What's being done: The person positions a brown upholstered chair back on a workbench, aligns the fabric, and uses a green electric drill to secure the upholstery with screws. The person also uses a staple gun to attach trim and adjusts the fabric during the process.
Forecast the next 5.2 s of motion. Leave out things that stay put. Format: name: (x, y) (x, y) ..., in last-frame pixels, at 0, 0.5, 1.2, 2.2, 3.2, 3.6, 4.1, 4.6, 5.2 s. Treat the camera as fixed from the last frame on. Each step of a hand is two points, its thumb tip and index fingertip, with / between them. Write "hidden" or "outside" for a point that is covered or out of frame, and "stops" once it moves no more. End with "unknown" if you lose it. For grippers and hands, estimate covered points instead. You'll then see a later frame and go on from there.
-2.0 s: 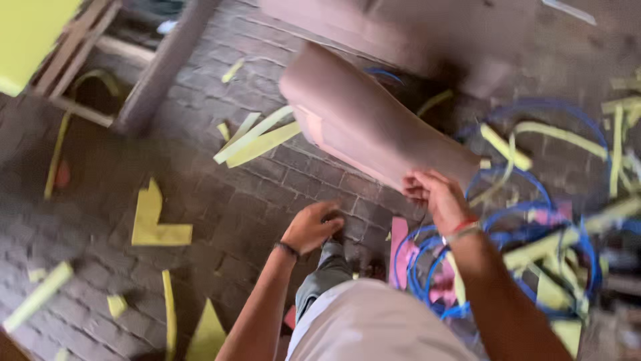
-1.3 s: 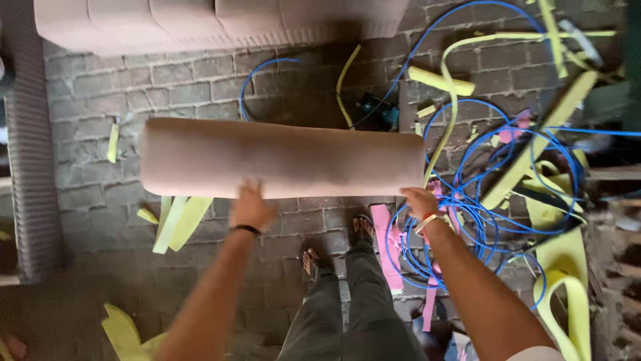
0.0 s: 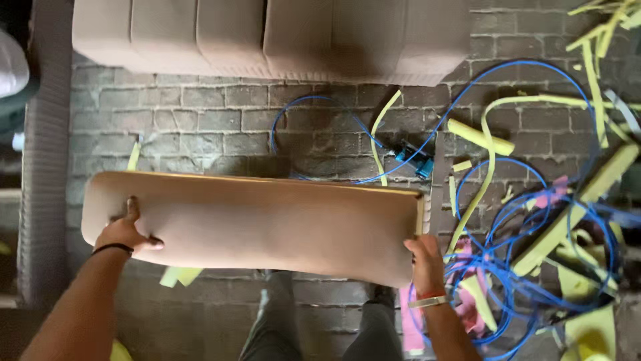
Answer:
brown upholstered chair frame with dark wood trim: (255, 223) (147, 223) (135, 203) (74, 298) outside outside outside outside outside
left hand: (168, 244)/(133, 190) (201, 210)/(171, 170) (115, 203)/(70, 182) (81, 359)/outside outside outside outside outside outside
right hand: (409, 238)/(413, 239) (196, 233)/(210, 215) (261, 142)/(297, 104) (131, 191)/(153, 140) outside outside outside outside outside

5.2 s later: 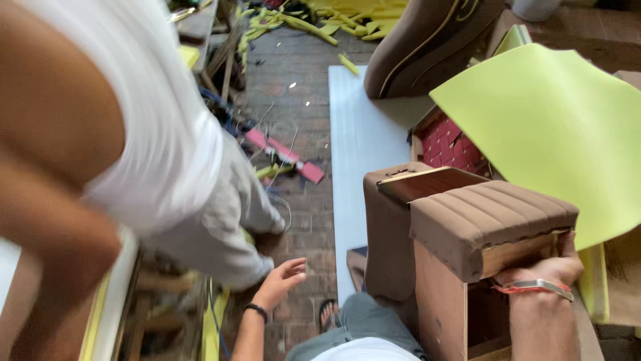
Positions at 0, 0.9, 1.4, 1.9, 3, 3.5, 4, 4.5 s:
brown upholstered chair frame with dark wood trim: (461, 256) outside outside (368, 11) (341, 56) (323, 27) outside outside
left hand: (300, 279)/(302, 263) (281, 79)/(281, 80) (340, 19)/(345, 23) (394, 54)/(396, 58) (371, 47)/(359, 64) (334, 6)/(329, 20) outside outside
right hand: (577, 244)/(549, 216) outside outside outside (390, 97)/(382, 100) (371, 66)/(368, 70) outside outside

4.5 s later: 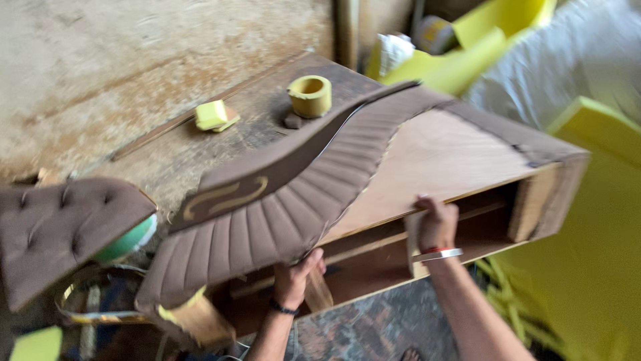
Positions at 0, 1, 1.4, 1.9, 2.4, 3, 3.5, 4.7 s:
brown upholstered chair frame with dark wood trim: (351, 201) (300, 158) stops
left hand: (320, 252)/(319, 264) (342, 251)/(325, 259) (335, 164)/(308, 147) (322, 129)/(297, 119) (316, 166)/(292, 158) (270, 243)/(238, 238) (256, 238)/(219, 234) (163, 218)/(165, 215)
right hand: (428, 198)/(418, 201) (383, 201)/(388, 212) (329, 148)/(320, 133) (300, 104)/(299, 91) (282, 147)/(272, 131) (253, 237)/(234, 211) (234, 235)/(218, 210) (200, 173)/(183, 191)

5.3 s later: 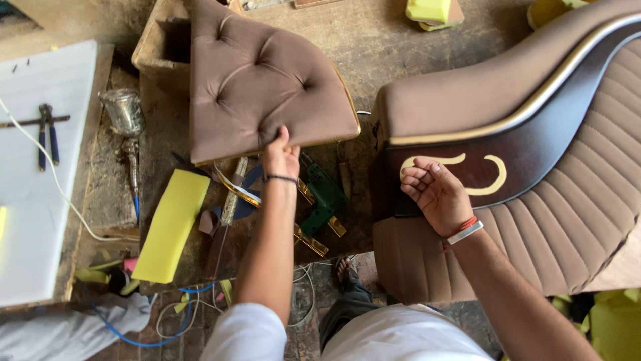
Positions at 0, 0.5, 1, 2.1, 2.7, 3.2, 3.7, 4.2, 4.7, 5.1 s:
brown tufted upholstered panel: (265, 85) (355, 50) outside outside outside outside outside (634, 174) (629, 177) (629, 173)
left hand: (285, 122)/(283, 118) (358, 150)/(346, 123) (591, 147)/(587, 126) (621, 293)/(624, 220) (584, 289)/(600, 249) (547, 279)/(555, 246) (523, 272)/(539, 243) (516, 266)/(525, 234) (524, 270)/(534, 237) (524, 269)/(532, 233)
right hand: (436, 164)/(417, 163) (585, 188)/(578, 180) outside outside outside outside outside outside outside outside

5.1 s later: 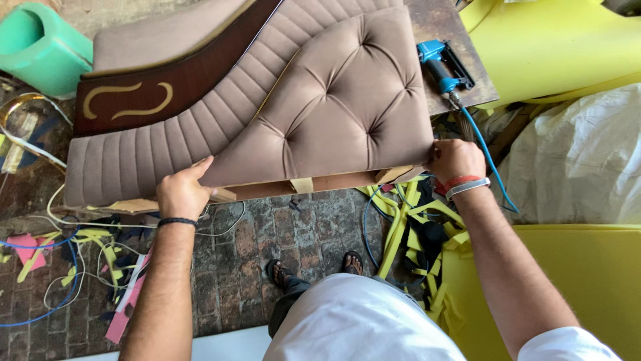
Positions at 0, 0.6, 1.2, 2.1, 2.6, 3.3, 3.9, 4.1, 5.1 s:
brown tufted upholstered panel: (340, 108) (349, 107) (346, 104) (332, 95) (332, 96) (175, 177) stops
left hand: (216, 189)/(211, 155) (281, 190)/(258, 137) (355, 151)/(337, 104) (204, 183)/(186, 159) (217, 170)/(215, 159) (206, 171)/(199, 152) (82, 184)/(80, 178) (65, 177)/(64, 171) (96, 140)/(95, 134)
right hand: (425, 164)/(432, 150) (420, 145)/(428, 132) (385, 47)/(413, 24) (306, 88)/(307, 68) (297, 146)/(280, 111) (257, 121)/(262, 111) (116, 101)/(114, 96) (110, 112)/(109, 106) (144, 132)/(150, 131)

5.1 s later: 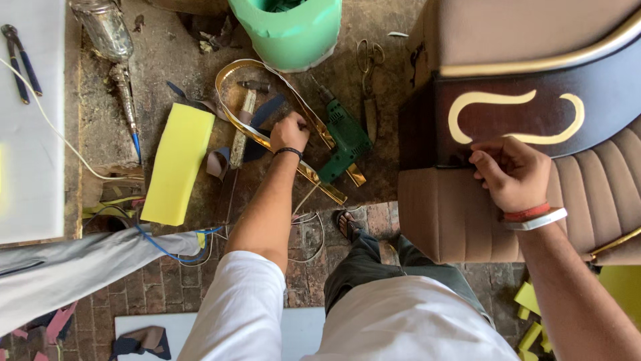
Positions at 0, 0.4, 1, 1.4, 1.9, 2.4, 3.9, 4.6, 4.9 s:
small bunch of dark screws: hidden hidden (297, 161) (307, 137) (311, 135) (586, 110) outside stops
left hand: (307, 124)/(303, 115) (298, 121)/(304, 123) (302, 161)/(297, 154) (311, 132)/(303, 136) (300, 122)/(304, 127) (571, 86)/(570, 105) outside outside outside
right hand: (478, 151)/(477, 147) (475, 144)/(474, 142) (471, 143)/(473, 140) (472, 143)/(475, 138) (466, 161)/(467, 152) outside outside outside outside

